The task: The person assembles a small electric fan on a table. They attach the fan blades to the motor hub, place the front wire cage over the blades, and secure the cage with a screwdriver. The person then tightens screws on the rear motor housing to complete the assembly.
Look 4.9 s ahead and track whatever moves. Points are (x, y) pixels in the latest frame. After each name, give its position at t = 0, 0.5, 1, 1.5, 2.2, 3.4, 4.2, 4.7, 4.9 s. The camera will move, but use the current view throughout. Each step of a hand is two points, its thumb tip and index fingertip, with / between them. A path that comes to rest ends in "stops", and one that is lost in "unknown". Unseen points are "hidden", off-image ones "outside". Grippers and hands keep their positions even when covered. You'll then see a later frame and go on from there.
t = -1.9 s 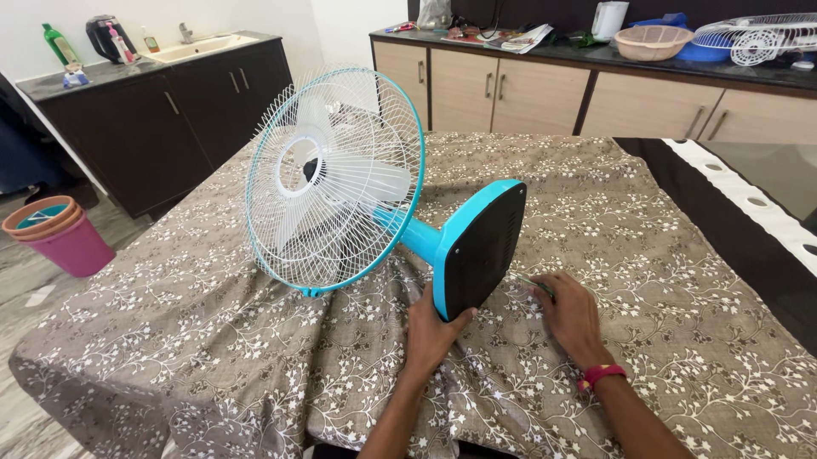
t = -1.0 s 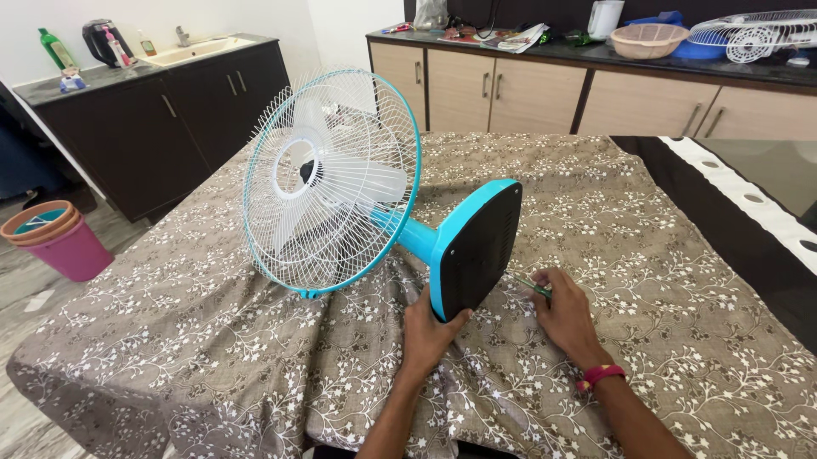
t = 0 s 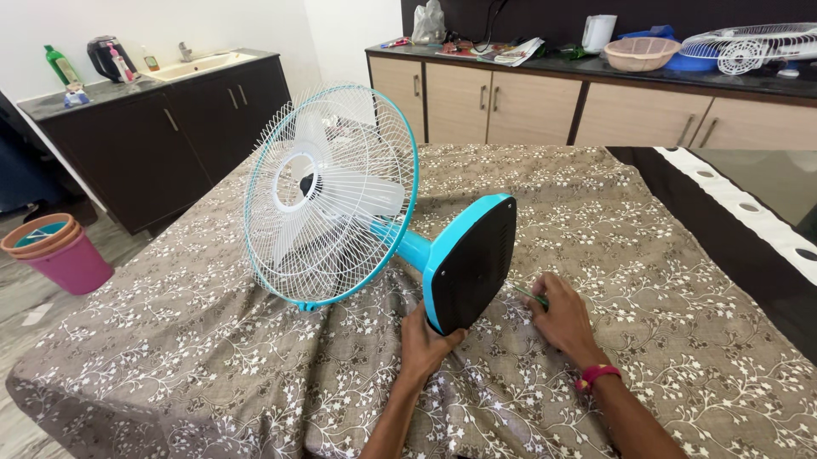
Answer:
turquoise table fan: (374, 228) (377, 229) (376, 228) (374, 228) (373, 229) (375, 219) (380, 214) stops
green-handled screwdriver: (534, 297) (532, 295) (536, 298) (530, 298) (534, 296) (545, 289) (539, 226) stops
left hand: (461, 334)/(450, 304) (463, 337)/(451, 305) (461, 336)/(450, 307) (462, 337)/(452, 307) (461, 336)/(449, 308) (494, 221)/(503, 189) (480, 229)/(502, 191) (480, 229)/(502, 188) (474, 225)/(496, 188)
right hand: (523, 297)/(538, 297) (535, 286)/(536, 305) (526, 297)/(529, 294) (531, 292)/(528, 301) (532, 292)/(532, 301) (532, 277)/(529, 272) (534, 229)/(535, 217) stops

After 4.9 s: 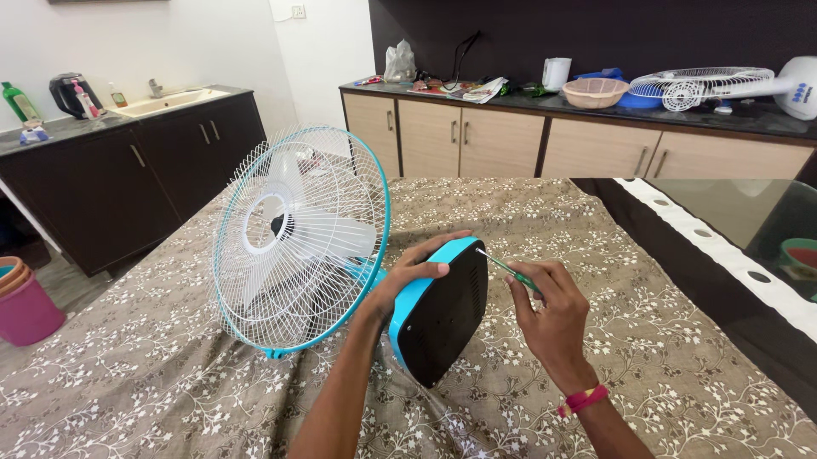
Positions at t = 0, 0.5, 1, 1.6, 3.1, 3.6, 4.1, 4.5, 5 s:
right hand: (509, 279)/(509, 265) (506, 283)/(502, 266) (501, 279)/(502, 265) (509, 267)/(506, 296) (515, 263)/(513, 277) (503, 269)/(513, 269) (512, 272)/(518, 268) (525, 265)/(516, 275) (522, 268)/(509, 268)

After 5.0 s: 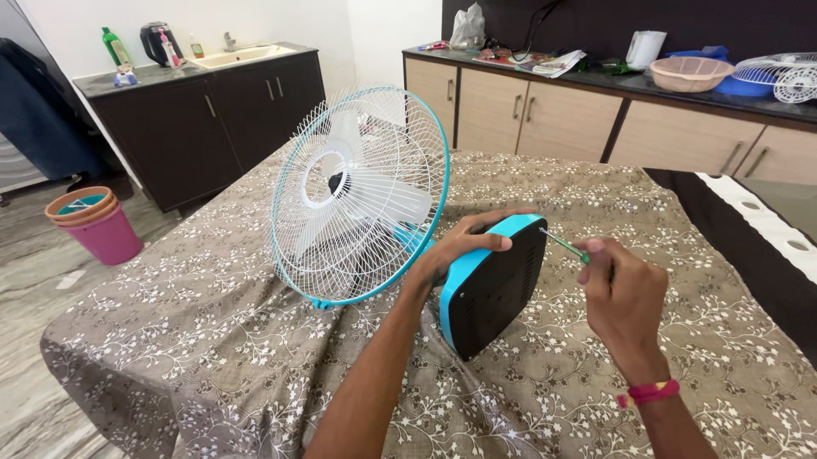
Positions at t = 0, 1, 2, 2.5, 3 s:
green-handled screwdriver: (574, 251) (586, 257) (509, 327) stops
left hand: (505, 251)/(530, 213) (500, 253)/(523, 216) (468, 305)/(451, 264) (468, 324)/(444, 288) (468, 327)/(439, 292)
right hand: (593, 249)/(577, 247) (576, 252)/(582, 252) (501, 327)/(504, 315) (502, 330)/(506, 320) (514, 327)/(513, 319)

